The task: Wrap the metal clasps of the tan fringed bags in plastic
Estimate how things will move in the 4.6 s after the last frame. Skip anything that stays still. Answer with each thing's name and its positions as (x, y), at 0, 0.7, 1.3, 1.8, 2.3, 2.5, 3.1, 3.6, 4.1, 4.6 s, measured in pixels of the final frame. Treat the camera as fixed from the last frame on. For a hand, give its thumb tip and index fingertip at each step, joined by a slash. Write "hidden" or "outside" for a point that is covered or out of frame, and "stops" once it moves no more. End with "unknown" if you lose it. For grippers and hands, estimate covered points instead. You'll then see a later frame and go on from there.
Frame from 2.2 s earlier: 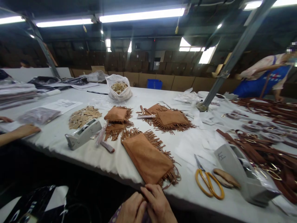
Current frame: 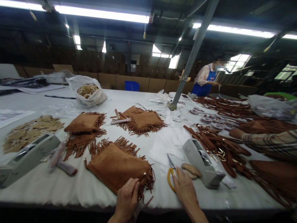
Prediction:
small translucent plastic sheet: hidden (158, 162) (153, 172) (146, 171) (146, 171) (147, 171) (148, 167) (144, 172) (142, 175) (130, 203)
left hand: (137, 184)/(141, 182) (137, 179)/(140, 184) (137, 180)/(141, 183) (137, 180)/(137, 189) (137, 181)/(138, 189) (137, 182)/(140, 188) (138, 182)/(141, 188) (137, 181)/(139, 189) (135, 187)/(136, 179) (112, 203)/(121, 218)
right hand: (176, 175)/(175, 168) (163, 159)/(163, 162) (155, 167)/(157, 168) (149, 168)/(150, 168) (149, 168)/(148, 168) (150, 165)/(149, 169) (149, 163)/(149, 167) (146, 165)/(145, 170) (135, 184)/(135, 181) (128, 205)/(126, 205)

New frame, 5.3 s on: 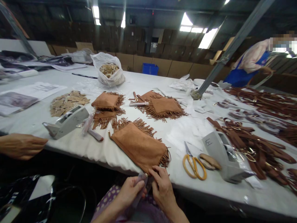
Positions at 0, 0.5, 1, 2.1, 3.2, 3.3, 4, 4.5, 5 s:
left hand: (147, 180)/(146, 189) (149, 175)/(147, 184) (146, 174)/(145, 182) (148, 176)/(145, 183) (143, 181)/(144, 182) (143, 180)/(144, 180) (140, 181)/(145, 177) (128, 183)/(128, 176) (146, 183)/(144, 190)
right hand: (156, 179)/(148, 169) (157, 180)/(148, 170) (150, 178)/(148, 172) (153, 173)/(149, 173) (142, 178)/(143, 181) (142, 178)/(143, 182) (144, 174)/(142, 179) (142, 175)/(143, 182) (146, 177)/(146, 188)

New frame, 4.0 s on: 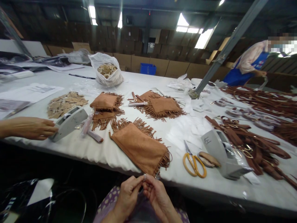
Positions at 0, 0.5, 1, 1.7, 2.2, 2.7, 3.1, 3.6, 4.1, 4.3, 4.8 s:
piece of clear tape: hidden hidden hidden hidden (249, 164) (247, 180) (173, 187) (144, 181) (142, 182) (142, 183) hidden
left hand: (141, 181)/(146, 177) (130, 184)/(130, 176) (148, 183)/(146, 190) unknown
right hand: (146, 174)/(144, 179) (144, 175)/(145, 182) (148, 177)/(148, 188) (247, 165)/(242, 167) (249, 164)/(251, 169) (254, 186)/(255, 191) (178, 188)/(177, 195) (144, 179)/(144, 186) (143, 179)/(147, 190) (143, 179)/(146, 190) (153, 182)/(151, 191)

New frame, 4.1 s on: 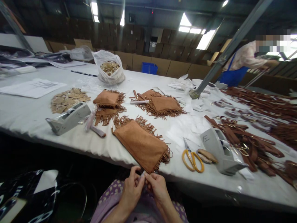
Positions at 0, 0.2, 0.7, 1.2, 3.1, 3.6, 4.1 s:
tan fringed bag: (140, 145) (140, 145) (139, 145) (140, 144) (113, 105) stops
tan fringed bag: (165, 104) (165, 104) (165, 104) (165, 104) (165, 104) (168, 103) (174, 114)
left hand: (144, 175)/(144, 171) (145, 175)/(147, 175) (146, 172)/(145, 176) (145, 173)/(142, 170) (137, 102)/(139, 97) (146, 102)/(146, 101) (157, 112)/(151, 119)
right hand: (145, 172)/(148, 182) (145, 172)/(147, 182) (154, 174)/(152, 183) (149, 174)/(149, 162) unknown

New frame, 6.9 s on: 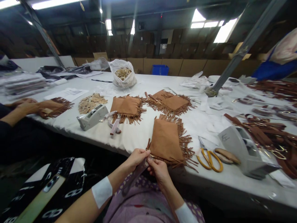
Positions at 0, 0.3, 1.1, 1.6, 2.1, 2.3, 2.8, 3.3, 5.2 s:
left hand: (152, 150)/(149, 158) (148, 160)/(149, 167) (149, 159)/(148, 160) (150, 155)/(149, 159) (149, 159)/(146, 164) (151, 161)/(147, 165) (152, 156)/(151, 162) (148, 164)/(149, 170) unknown
right hand: (148, 157)/(148, 163) (149, 154)/(148, 161) (150, 154)/(151, 159) (150, 156)/(150, 164) (154, 153)/(153, 158) (152, 154)/(154, 161) (152, 157)/(152, 164) (149, 160)/(148, 167) (288, 159)/(280, 162)

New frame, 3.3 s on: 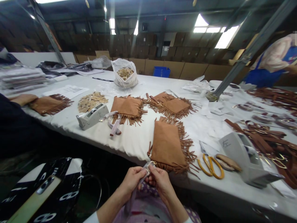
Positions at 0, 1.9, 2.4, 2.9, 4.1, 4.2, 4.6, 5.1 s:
piece of clear tape: hidden (283, 169) (275, 172) (278, 193) (151, 175) stops
right hand: (149, 165)/(147, 172) (289, 170)/(280, 172) (279, 174)/(277, 177) (285, 198)/(283, 204) (151, 172)/(155, 183) (151, 172)/(155, 182) (153, 173)/(154, 184) (155, 174)/(154, 169)

